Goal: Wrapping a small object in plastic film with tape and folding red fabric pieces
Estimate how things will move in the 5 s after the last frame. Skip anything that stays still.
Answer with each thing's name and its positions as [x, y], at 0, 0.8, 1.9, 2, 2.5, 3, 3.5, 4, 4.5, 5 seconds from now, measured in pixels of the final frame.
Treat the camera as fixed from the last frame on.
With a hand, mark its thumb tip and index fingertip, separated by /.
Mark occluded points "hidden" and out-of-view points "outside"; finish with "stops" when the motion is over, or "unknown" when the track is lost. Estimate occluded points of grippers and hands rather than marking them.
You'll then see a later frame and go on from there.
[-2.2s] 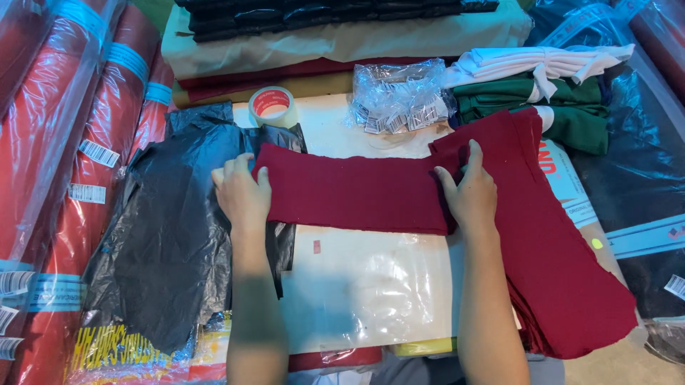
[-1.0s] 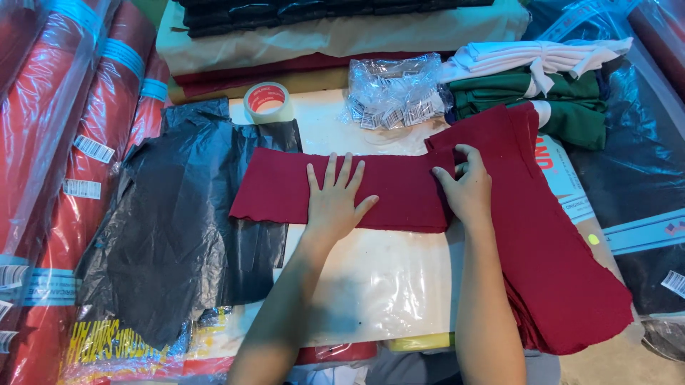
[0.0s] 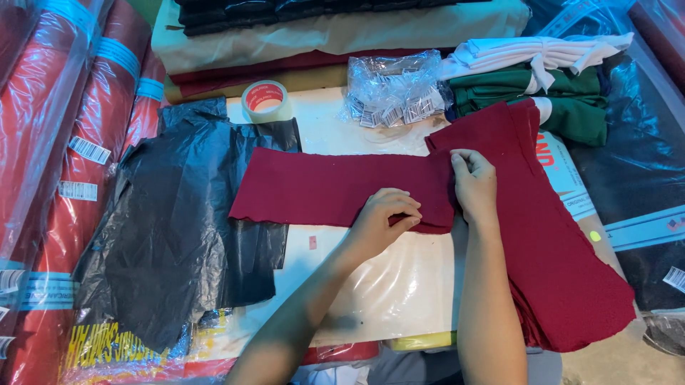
dark red fabric strip: [345, 190] [345, 191] [324, 190] stops
left hand: [419, 222]/[420, 218] [421, 226]/[424, 220] [369, 197]/[376, 168] [363, 193]/[380, 172] [374, 200]/[375, 177] [380, 202]/[382, 168] [377, 204]/[366, 173] [372, 198]/[375, 188] [367, 202]/[360, 182] [368, 204]/[362, 170]
right hand: [457, 157]/[451, 152] [446, 164]/[457, 155] [419, 157]/[420, 143] [410, 162]/[410, 152] [392, 184]/[391, 170] [397, 174]/[400, 160] [385, 181]/[381, 166] [401, 167]/[410, 153] stops

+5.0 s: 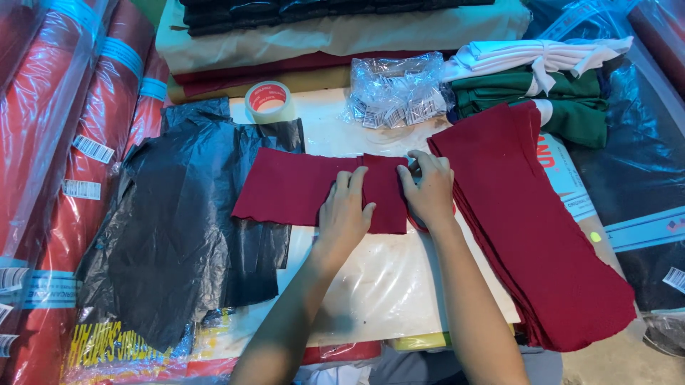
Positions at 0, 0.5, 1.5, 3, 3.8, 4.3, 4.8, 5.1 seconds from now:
dark red fabric strip: [324, 190] [325, 189] [315, 189] [314, 190] [316, 188] [345, 187] [337, 188] [334, 185]
left hand: [370, 204]/[364, 170] [365, 195]/[372, 191] [355, 193]/[357, 168] [339, 184]/[338, 170] [344, 184]/[346, 178] [361, 174]/[369, 171] [338, 182]/[325, 151] [316, 180]/[295, 160]
right hand: [400, 168]/[407, 155] [404, 175]/[410, 157] [385, 151]/[378, 146] [344, 175]/[348, 156] [365, 177]/[379, 174] [381, 162]/[382, 167] [368, 168]/[359, 168] [334, 195]/[327, 175]

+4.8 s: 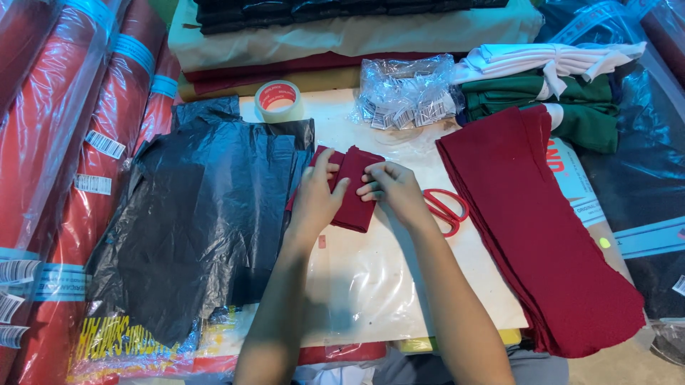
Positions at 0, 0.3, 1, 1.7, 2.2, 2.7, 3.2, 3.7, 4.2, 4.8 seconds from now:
dark red fabric strip: [342, 188] [340, 184] [359, 188] [360, 188] [363, 186] [370, 168] [357, 173] [340, 153] [355, 161] [368, 178]
left hand: [344, 182]/[332, 151] [322, 180]/[302, 160] [356, 196]/[362, 178] [356, 190]/[369, 174] [360, 188]/[333, 136] [371, 182]/[363, 161] [359, 184]/[361, 163] [350, 171]/[334, 150] [335, 162]/[325, 151] [356, 190]/[349, 160]
right hand: [374, 169]/[365, 169] [339, 195]/[334, 174] [387, 165]/[381, 161] [377, 178]/[385, 170] [360, 174]/[364, 163] [364, 175]/[383, 133] [332, 192]/[350, 148] [353, 173]/[381, 134] [386, 156]/[384, 145] [401, 150]/[398, 147]

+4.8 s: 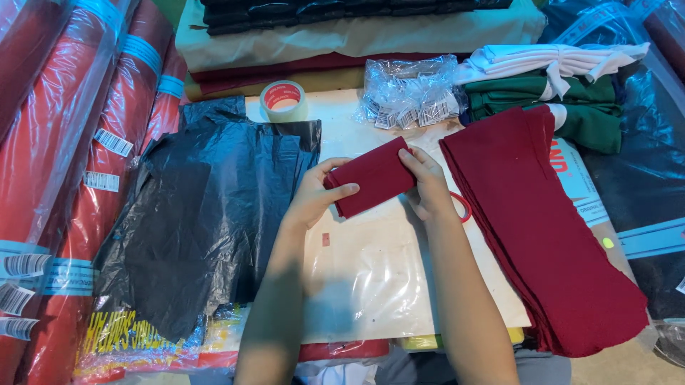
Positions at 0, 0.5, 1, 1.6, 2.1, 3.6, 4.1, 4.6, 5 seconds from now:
dark red fabric strip: [371, 176] [379, 183] [383, 187] [381, 180] [481, 125] [506, 155] stops
red-handled scissors: [454, 205] [454, 205] [454, 205] [454, 205] [454, 205] [454, 205] [454, 205] [428, 197] [417, 163]
black plastic film sheet: hidden hidden hidden hidden hidden [283, 172] [332, 175] [322, 169] [367, 193]
left hand: [359, 188]/[353, 159] [367, 181]/[370, 171] [375, 188]/[378, 175] [376, 193]/[374, 160] [346, 167]/[344, 154] [341, 166]/[340, 153] [358, 185]/[345, 163] [346, 178]/[328, 159] [392, 209]/[386, 170]
right hand: [404, 149]/[402, 146] [375, 165]/[379, 157] [380, 153]/[389, 165] [389, 156]/[385, 164] [473, 137]/[507, 126] [406, 150]/[415, 135] [432, 156]/[424, 152] [427, 182]/[437, 168] [446, 150]/[445, 153]

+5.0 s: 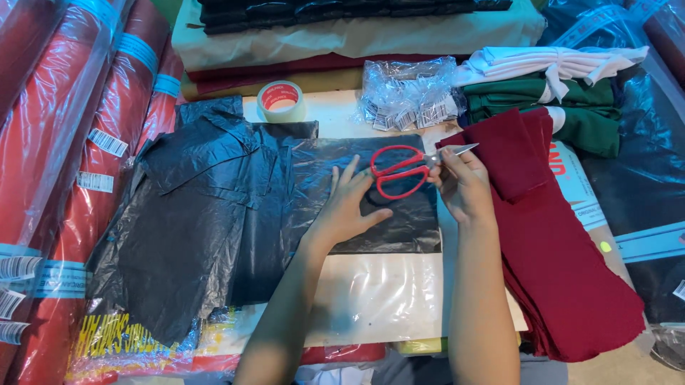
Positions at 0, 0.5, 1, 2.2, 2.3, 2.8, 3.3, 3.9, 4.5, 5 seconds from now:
dark red fabric strip: [507, 155] [507, 155] [507, 155] [503, 152] [501, 151] [443, 149] [372, 180] [372, 187] [394, 184] [423, 185]
red-handled scissors: [417, 166] [298, 119] [287, 107] [298, 114] stops
black plastic film sheet: [366, 195] [361, 199] [361, 199] [361, 199] [361, 199] [371, 197] [368, 194] [371, 192] [373, 199] [377, 207]
left hand: [391, 209]/[385, 170] [286, 133]/[283, 136] [317, 120]/[324, 137] [359, 190]/[350, 168] [359, 189]/[350, 167] [366, 184]/[354, 167] [345, 179]/[350, 163] [341, 181]/[346, 164] [349, 190]/[341, 174] [372, 205]/[375, 180]
right hand: [445, 151]/[445, 153] [406, 159]/[406, 157] [393, 166]/[394, 164] [506, 169]/[534, 168] [504, 169]/[532, 167] [438, 153]/[441, 153] [366, 190]/[392, 158] [349, 199]/[354, 167] [370, 194]/[377, 162] [401, 194]/[414, 162]

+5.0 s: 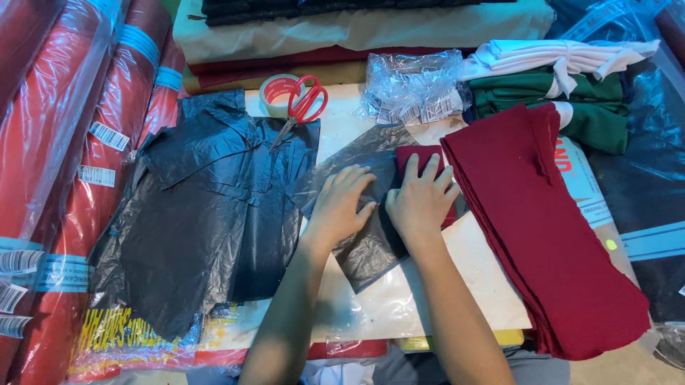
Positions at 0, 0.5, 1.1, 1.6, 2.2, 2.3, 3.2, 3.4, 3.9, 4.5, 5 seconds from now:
dark red fabric strip: [424, 182] [419, 173] [432, 172] [392, 194] [380, 195] [380, 195] [380, 195] [380, 195] [370, 195] [370, 196] [387, 194]
black plastic film sheet: [377, 205] [369, 215] [397, 211] [378, 207] [373, 207] [373, 207] [376, 203] [374, 205] [377, 207] [379, 205] [392, 204]
left hand: [373, 202]/[376, 177] [377, 214]/[391, 199] [386, 206]/[380, 178] [369, 201]/[367, 175] [368, 193]/[354, 165] [367, 191]/[351, 165] [333, 173]/[326, 174] [333, 178]/[316, 148] [327, 176]/[330, 166] [331, 168]/[321, 142] [377, 205]/[375, 172]
right hand: [402, 191]/[415, 158] [427, 167]/[434, 139] [416, 182]/[426, 157] [393, 176]/[387, 157] [422, 163]/[414, 146] [422, 163]/[415, 146] [433, 179]/[441, 176] [398, 177]/[402, 167] [383, 180]/[389, 163] [348, 197]/[354, 169] [420, 181]/[441, 179]

